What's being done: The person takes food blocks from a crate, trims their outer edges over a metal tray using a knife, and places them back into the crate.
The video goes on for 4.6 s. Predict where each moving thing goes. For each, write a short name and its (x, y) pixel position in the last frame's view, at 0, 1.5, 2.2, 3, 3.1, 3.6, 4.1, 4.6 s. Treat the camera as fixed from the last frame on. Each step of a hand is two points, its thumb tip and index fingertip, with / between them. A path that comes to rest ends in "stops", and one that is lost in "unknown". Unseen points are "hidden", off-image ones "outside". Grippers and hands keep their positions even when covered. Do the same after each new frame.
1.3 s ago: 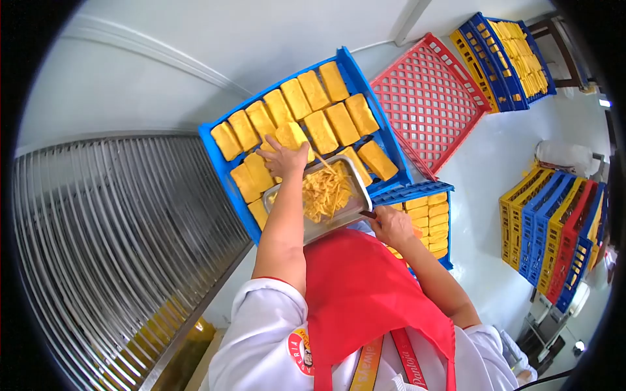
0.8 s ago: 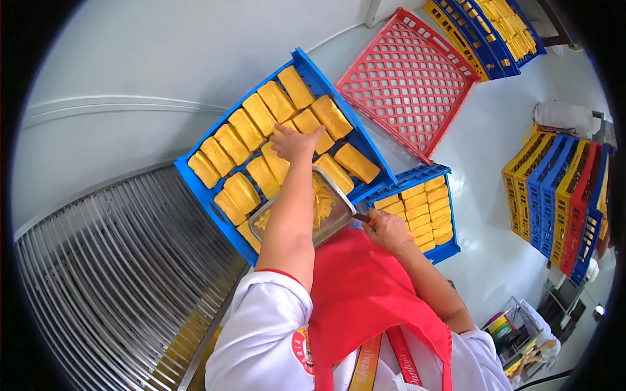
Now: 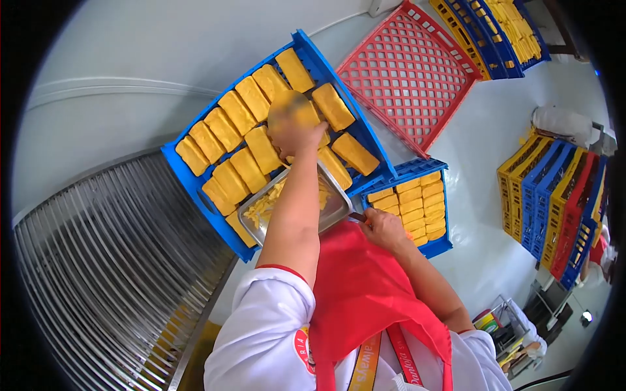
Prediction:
knife with orange handle: (358, 217) (222, 293) (230, 313) (223, 310) (223, 312) (224, 293) (237, 274) (223, 286)
pair of yellow food blocks: (296, 122) (205, 291) (241, 289) (204, 279) (203, 279) (190, 281) (200, 257) (224, 251)
left hand: (323, 125)/(276, 114) (234, 348)/(152, 328) (256, 338)/(175, 340) (232, 321)/(144, 320) (229, 320)/(143, 321) (219, 301)/(151, 341) (211, 289)/(159, 273) (180, 260)/(208, 237)
right hand: (361, 223)/(368, 220) (194, 289)/(214, 285) (230, 324)/(259, 307) (220, 323)/(246, 300) (223, 325)/(247, 304) (221, 310)/(253, 291) (239, 284)/(278, 272) (227, 294)/(247, 281)

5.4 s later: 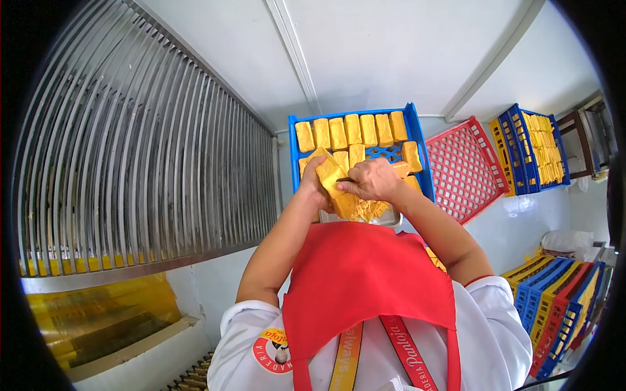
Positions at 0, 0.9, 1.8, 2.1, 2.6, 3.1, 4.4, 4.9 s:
knife with orange handle: (346, 181) (355, 182) (381, 214) (406, 226) (418, 223) (421, 223) (408, 181) (368, 179)
pair of yellow food blocks: (335, 183) (332, 175) (354, 157) (387, 147) (393, 157) (384, 163) stops
yellow food block: (412, 156) (412, 156) (412, 156) (412, 156) (412, 156) (412, 156) (384, 182) (353, 182)
left hand: (323, 155)/(346, 164) (311, 145)/(339, 151) (357, 142)/(342, 142) (396, 137)/(367, 137) (406, 154)/(393, 134) (402, 161)/(390, 145) (386, 157)/(396, 172) (346, 157)/(361, 168)
right hand: (341, 187)/(359, 182) (354, 188)/(367, 186) (382, 222)/(387, 221) (404, 232)/(408, 235) (416, 227)/(419, 231) (419, 226)/(422, 231) (412, 183)/(417, 192) (373, 183)/(382, 186)

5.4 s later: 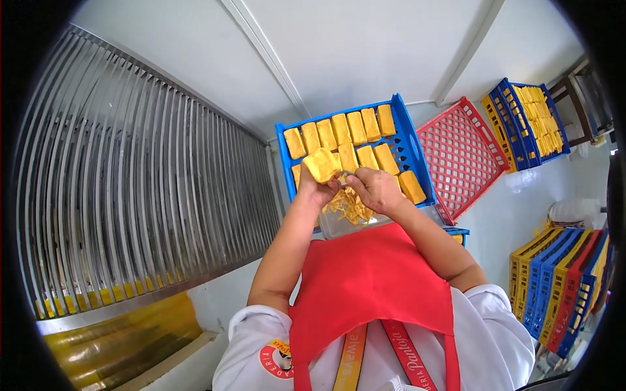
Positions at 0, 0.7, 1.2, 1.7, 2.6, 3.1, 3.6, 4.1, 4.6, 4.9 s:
knife with orange handle: (344, 177) (336, 181) (343, 180) (340, 170) (348, 172) (355, 197) (344, 203) (340, 203) (345, 212) (348, 203)
yellow food block: (322, 165) (330, 162) (332, 171) (327, 168) (317, 169) (317, 187) (332, 212) (331, 211) (335, 210) (328, 204)
left hand: (315, 150)/(333, 156) (312, 152)/(327, 149) (312, 158)/(320, 163) (307, 158)/(322, 157) (304, 165)/(299, 161) (326, 195)/(304, 177) (333, 221)/(324, 197) (334, 220)/(320, 196) (337, 216)/(323, 196) (337, 212)/(315, 193)
right hand: (347, 181)/(359, 185) (332, 187)/(353, 186) (333, 198)/(349, 181) (340, 177)/(355, 179) (332, 195)/(357, 179) (347, 206)/(366, 205) (346, 204)/(356, 207) (342, 206)/(352, 210) (337, 206)/(350, 221) (333, 216)/(355, 213)

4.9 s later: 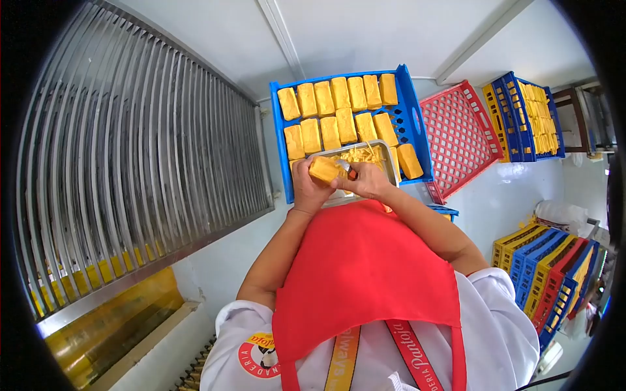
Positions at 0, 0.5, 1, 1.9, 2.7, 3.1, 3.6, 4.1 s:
knife with orange handle: (349, 171) (336, 175) (337, 170) (369, 188) (372, 178) (376, 177) (366, 150) (358, 166)
yellow food block: (325, 170) (325, 167) (328, 165) (398, 125) (402, 120) stops
yellow food block: (289, 104) (289, 104) (289, 104) (289, 104) (289, 95) (294, 88) (340, 158) (345, 174)
yellow food block: (307, 100) (307, 100) (307, 100) (307, 100) (308, 99) (311, 95) (349, 186) (351, 208)
left hand: (335, 180)/(314, 158) (336, 175)/(312, 157) (331, 168)/(316, 154) (407, 111)/(382, 103) (314, 106)/(286, 86) (316, 104)/(285, 80) (344, 203)/(323, 138) (346, 216)/(331, 155)
right hand: (333, 184)/(355, 183) (328, 179)/(346, 187) (323, 177)/(343, 187) (370, 190)/(374, 190) (373, 181)/(375, 183) (376, 182)/(378, 184) (373, 148)/(377, 160) (362, 170)/(370, 175)

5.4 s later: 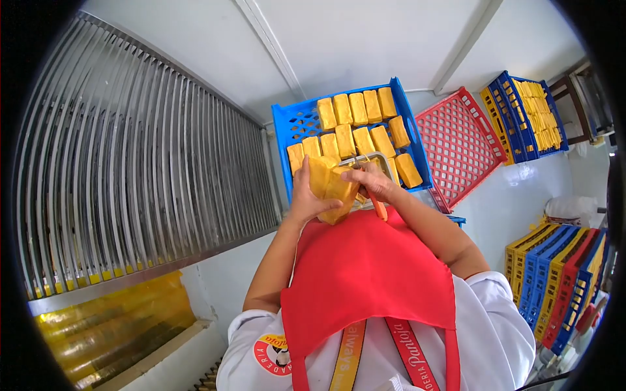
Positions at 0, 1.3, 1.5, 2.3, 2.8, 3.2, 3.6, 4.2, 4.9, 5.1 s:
knife with orange handle: (369, 190) (334, 182) (335, 183) (366, 193) (393, 200) (381, 178) (344, 176) (344, 168) (353, 176) (343, 172)
yellow food block: (319, 176) (328, 189) (330, 187) (295, 121) (303, 121) stops
yellow food block: (338, 195) (377, 176) (377, 176) (377, 176) (377, 172) (353, 180) (331, 180) (330, 169) (322, 189) (322, 195)
left hand: (341, 204)/(304, 157) (317, 168)/(327, 174) (318, 166)/(328, 172) (315, 120)/(289, 112) (383, 189)/(366, 173) (336, 189)/(350, 173) (317, 175)/(333, 169) (312, 178)/(326, 157) (306, 202)/(324, 174) (307, 210)/(332, 182)
right hand: (343, 175)/(345, 178) (335, 184)/(343, 186) (333, 189)/(347, 191) (362, 201)/(373, 200) (396, 194)/(395, 199) (379, 191)/(385, 184) (343, 198)/(346, 176) (335, 190)/(355, 174) (347, 207)/(359, 185) (346, 211)/(352, 176)

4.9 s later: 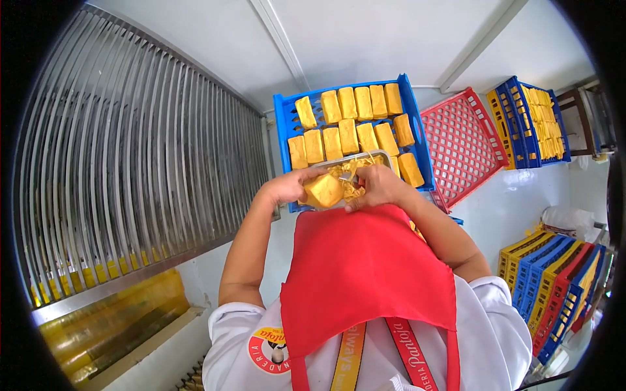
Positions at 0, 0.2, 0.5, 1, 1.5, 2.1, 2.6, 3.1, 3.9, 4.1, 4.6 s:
knife with orange handle: (356, 179) (347, 175) (341, 181) (348, 186) (354, 177) (347, 174) (348, 173) (343, 171) (341, 173) (345, 165) (342, 170)
yellow food block: (324, 191) (324, 199) (326, 203) (323, 191) (331, 177) (322, 170) (321, 172) (324, 169) (325, 165) (326, 167) (327, 183)
left hand: (306, 201)/(325, 172) (307, 211)/(334, 183) (310, 215)/(340, 190) (318, 211)/(336, 180) (335, 197)/(328, 164) (340, 184)/(308, 167) (332, 181)/(310, 170) (332, 178)/(312, 166) (336, 175)/(313, 163) (332, 178)/(314, 162) (327, 199)/(319, 172)
right hand: (348, 212)/(362, 188) (348, 216)/(356, 180) (348, 227)/(350, 186) (341, 218)/(359, 192) (337, 199)/(359, 181) (326, 192)/(352, 180) (331, 191)/(354, 179) (330, 183)/(349, 178) (332, 179)/(351, 181) (340, 168)/(352, 174) (342, 175)/(349, 176)

